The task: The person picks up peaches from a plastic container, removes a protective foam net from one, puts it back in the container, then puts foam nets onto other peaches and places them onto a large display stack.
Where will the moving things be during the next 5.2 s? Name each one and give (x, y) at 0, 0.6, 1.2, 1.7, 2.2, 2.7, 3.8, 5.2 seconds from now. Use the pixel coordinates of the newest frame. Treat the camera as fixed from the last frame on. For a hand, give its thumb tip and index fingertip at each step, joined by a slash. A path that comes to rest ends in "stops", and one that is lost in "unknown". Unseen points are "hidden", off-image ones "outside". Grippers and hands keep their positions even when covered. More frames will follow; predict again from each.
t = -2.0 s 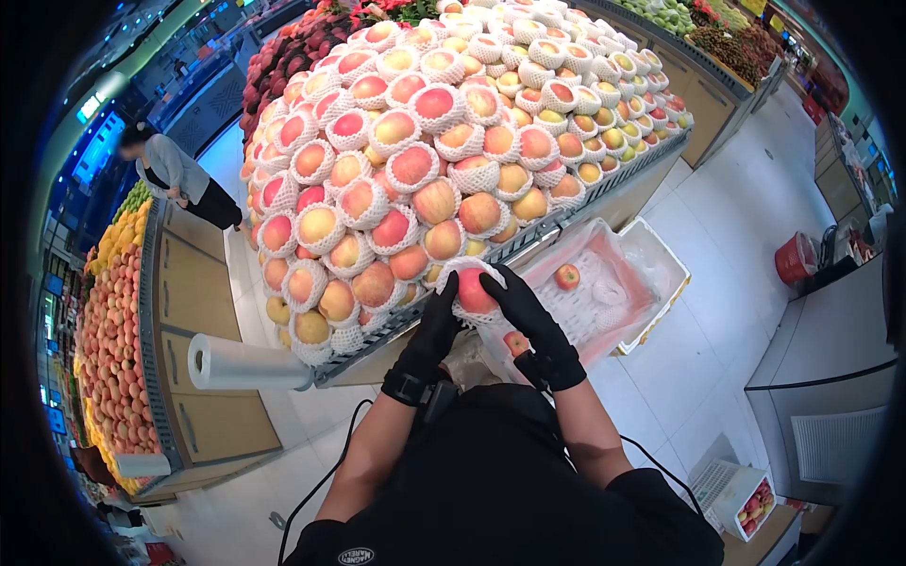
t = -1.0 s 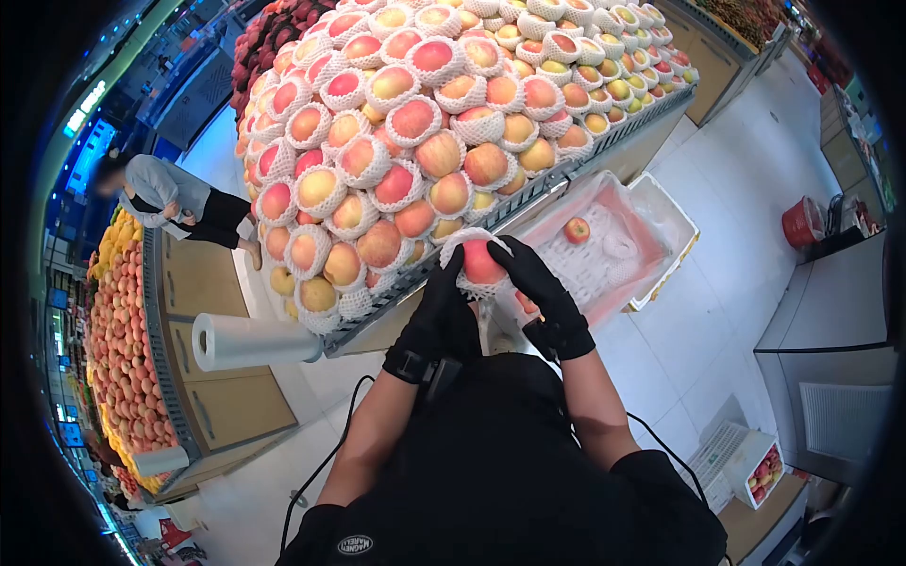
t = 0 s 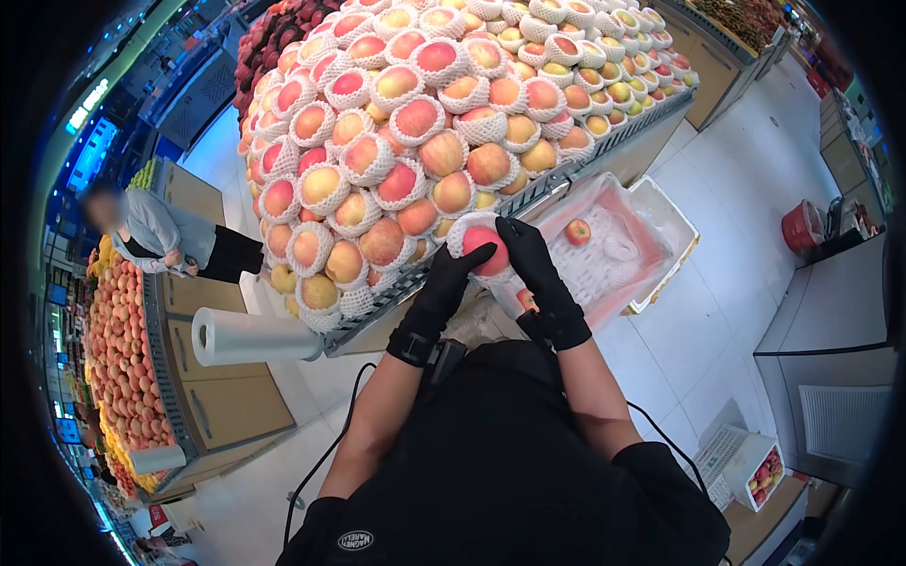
red peach in white foam net: (481, 248) (476, 239) (487, 243) (480, 239) (480, 236) (490, 232) (434, 253) (328, 210)
left hand: (486, 248)/(483, 228) (464, 235)/(467, 216) (452, 237)/(450, 240) (441, 238)/(429, 229) (452, 244)/(430, 231) (460, 241)/(453, 227) (423, 252)/(430, 238) (349, 247)/(297, 189)
right hand: (500, 222)/(495, 225) (475, 246)/(479, 210) (485, 249)/(498, 211) (479, 247)/(499, 201) (479, 249)/(499, 199) (489, 240)/(503, 201) (450, 215)/(452, 212) (332, 237)/(342, 203)

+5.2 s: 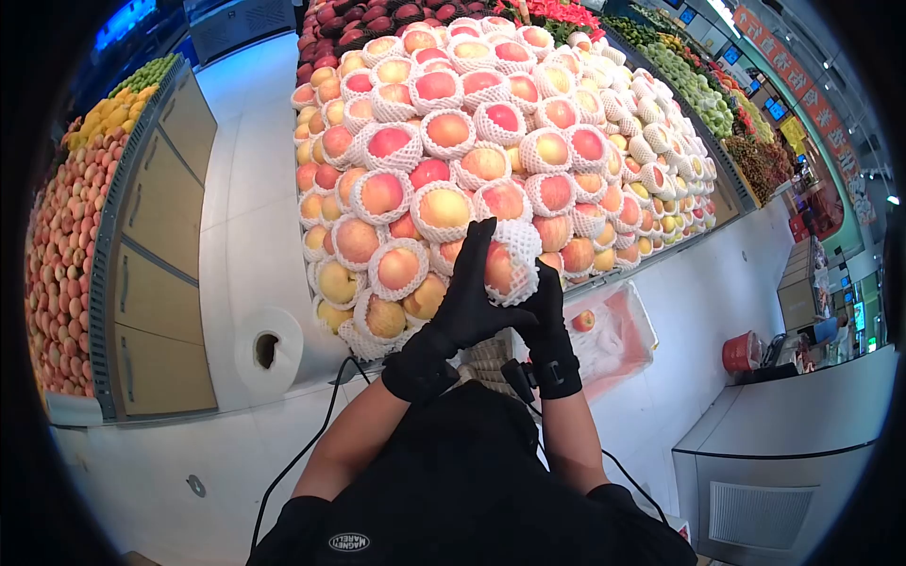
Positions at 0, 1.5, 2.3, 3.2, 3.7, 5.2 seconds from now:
red peach in white foam net: (510, 263) (493, 246) (511, 209) (526, 5) (418, 13) (407, 42)
left hand: (528, 313)/(489, 224) (512, 290)/(470, 214) (458, 247)/(441, 213) (424, 215)/(417, 200) (423, 213)/(416, 202) (406, 220)/(419, 225)
right hand: (503, 292)/(509, 257) (512, 237)/(491, 225) (513, 218)/(516, 184) (520, 13)/(528, 2) (408, 17)/(421, 19) (553, 102)/(558, 118)

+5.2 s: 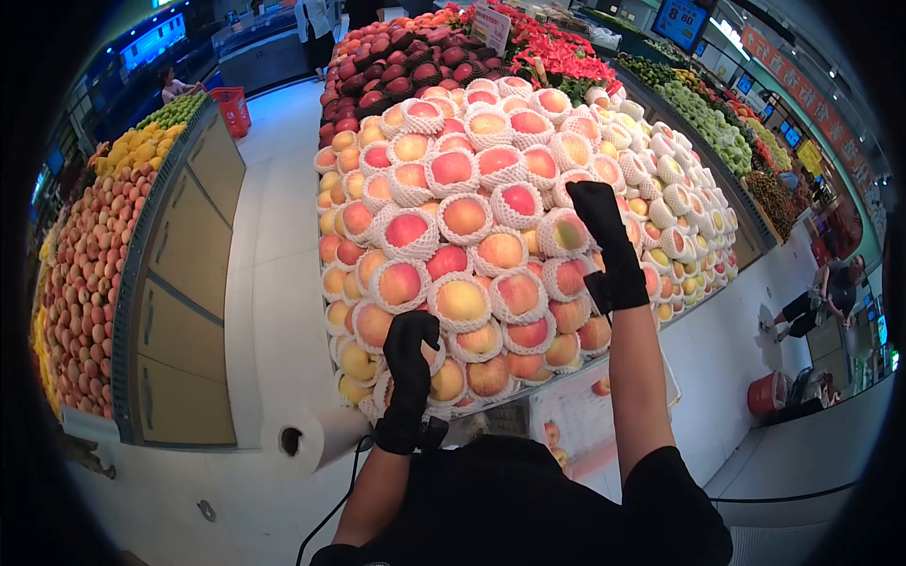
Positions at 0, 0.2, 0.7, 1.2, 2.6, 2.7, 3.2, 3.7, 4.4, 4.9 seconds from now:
yellow peach: hidden hidden (559, 456) (559, 456) (559, 456) (559, 456) (568, 453) (635, 394) (639, 383) (586, 397)
left hand: (420, 324)/(433, 327) (419, 336)/(428, 348) (422, 363)/(423, 369) (448, 358)/(451, 366) (523, 386)/(523, 412) (524, 389)/(523, 414) (510, 397)/(511, 422) (538, 396)/(535, 411) (601, 410)/(595, 379) (593, 418)/(583, 376)
right hand: (567, 189)/(574, 204) (589, 257)/(591, 275) (602, 365)/(605, 384) (601, 415)/(603, 428) (552, 455)/(556, 455) (547, 456)/(550, 456) (562, 443)/(563, 446) (632, 395)/(627, 387) (609, 396)/(627, 368) (569, 390)/(566, 372)

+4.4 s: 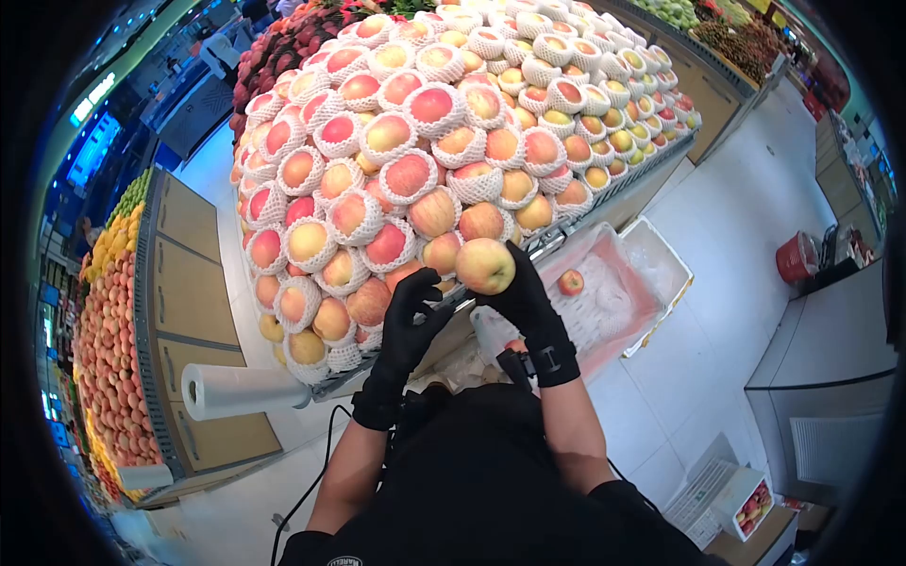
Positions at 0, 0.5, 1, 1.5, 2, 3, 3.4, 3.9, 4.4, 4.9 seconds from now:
yellow peach: (484, 266) (391, 299) (290, 316) (268, 324) (256, 328) (251, 340) (254, 341) (244, 338) (254, 340) (249, 347)
left hand: (450, 312)/(432, 276) (417, 323)/(390, 275) (328, 337)/(305, 289) (313, 350)/(285, 295) (308, 344)/(276, 291) (301, 353)/(268, 304) (291, 356)/(265, 303) (283, 353)/(261, 303) (280, 324)/(286, 304) (296, 355)/(294, 321)
right hand: (469, 293)/(485, 252) (411, 297)/(413, 277) (333, 303)/(340, 284) (299, 339)/(314, 287) (291, 350)/(293, 285) (283, 336)/(293, 296) (298, 325)/(304, 300) (295, 348)/(300, 288) (280, 360)/(283, 301) (271, 362)/(268, 305)

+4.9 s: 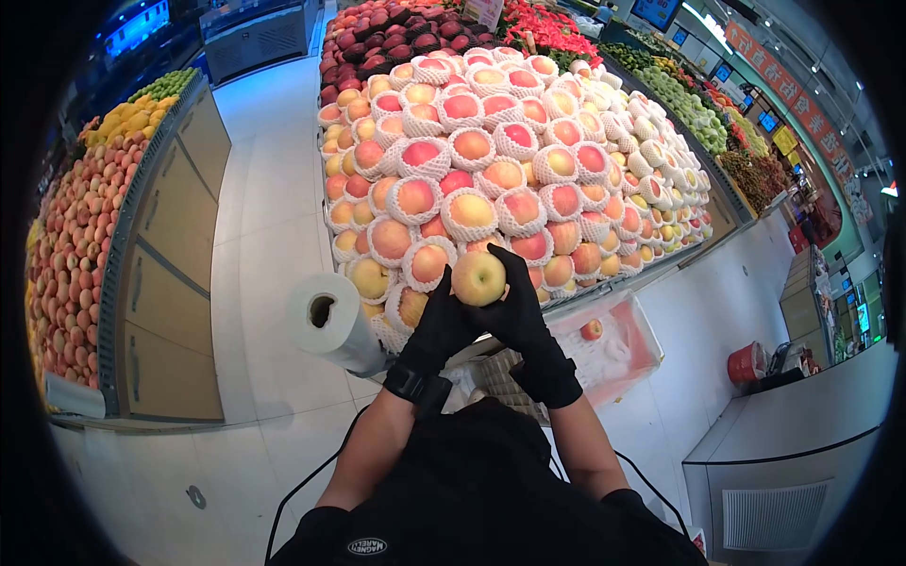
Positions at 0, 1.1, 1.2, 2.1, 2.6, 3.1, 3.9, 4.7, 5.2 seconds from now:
yellow peach: (478, 279) (519, 302) (529, 307) (577, 292) (569, 291) (560, 298) (548, 299) (529, 307) (482, 288)
white foam net: hidden hidden hidden (598, 369) (598, 369) (604, 361) (625, 307) (552, 278) (515, 273)
left hand: (491, 306)/(488, 274) (535, 328)/(518, 281) (546, 332)/(531, 287) (582, 313)/(574, 275) (577, 304)/(561, 278) (568, 313)/(551, 284) (555, 316)/(542, 288) (539, 329)/(528, 290) (489, 302)/(482, 281)
right hand: (464, 305)/(495, 247) (521, 328)/(531, 286) (537, 330)/(542, 293) (575, 382)/(579, 377) (606, 352)/(609, 354) (612, 348)/(612, 350) (636, 312)/(633, 314) (564, 292)/(567, 287) (526, 294)/(523, 269)

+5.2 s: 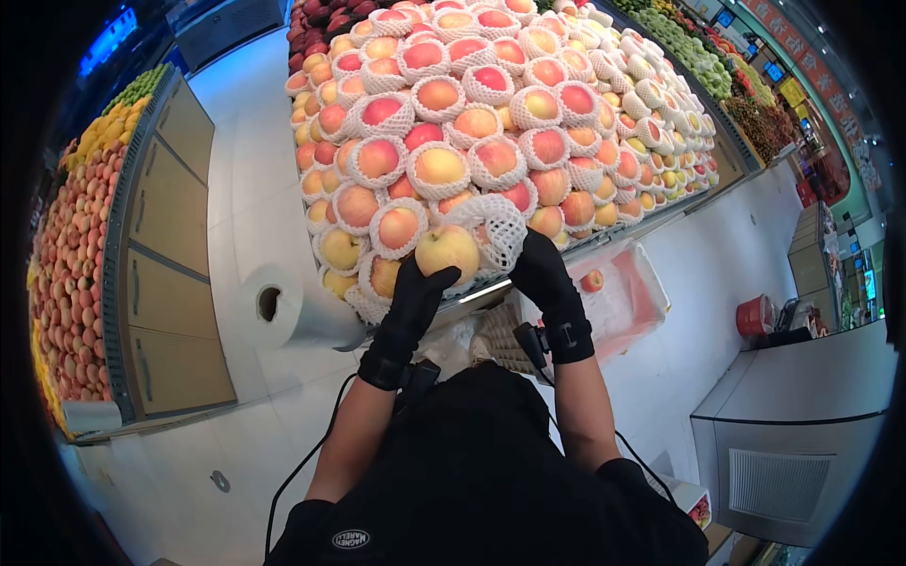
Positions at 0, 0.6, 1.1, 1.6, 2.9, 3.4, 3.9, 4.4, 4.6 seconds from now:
yellow peach: (447, 255) (438, 256) (431, 265) (421, 267) (453, 245) (458, 247) (429, 259) (405, 263) (398, 255)
white foam net: (490, 232) (466, 221) (457, 233) (441, 231) (455, 228) (459, 231) (432, 242) (413, 249) (406, 243)
left hand: (455, 271)/(449, 246) (451, 279)/(436, 244) (446, 290)/(427, 252) (439, 292)/(417, 250) (432, 259)/(422, 237) (426, 264)/(406, 236) (416, 271)/(422, 249) (405, 277)/(402, 250) (412, 272)/(402, 243)
right hand: (500, 256)/(496, 230) (476, 235)/(496, 212) (467, 245)/(494, 223) (457, 244)/(472, 231) (447, 252)/(482, 209) (442, 264)/(477, 215) (449, 259)/(455, 224) (450, 256)/(452, 248) (447, 256)/(454, 240)

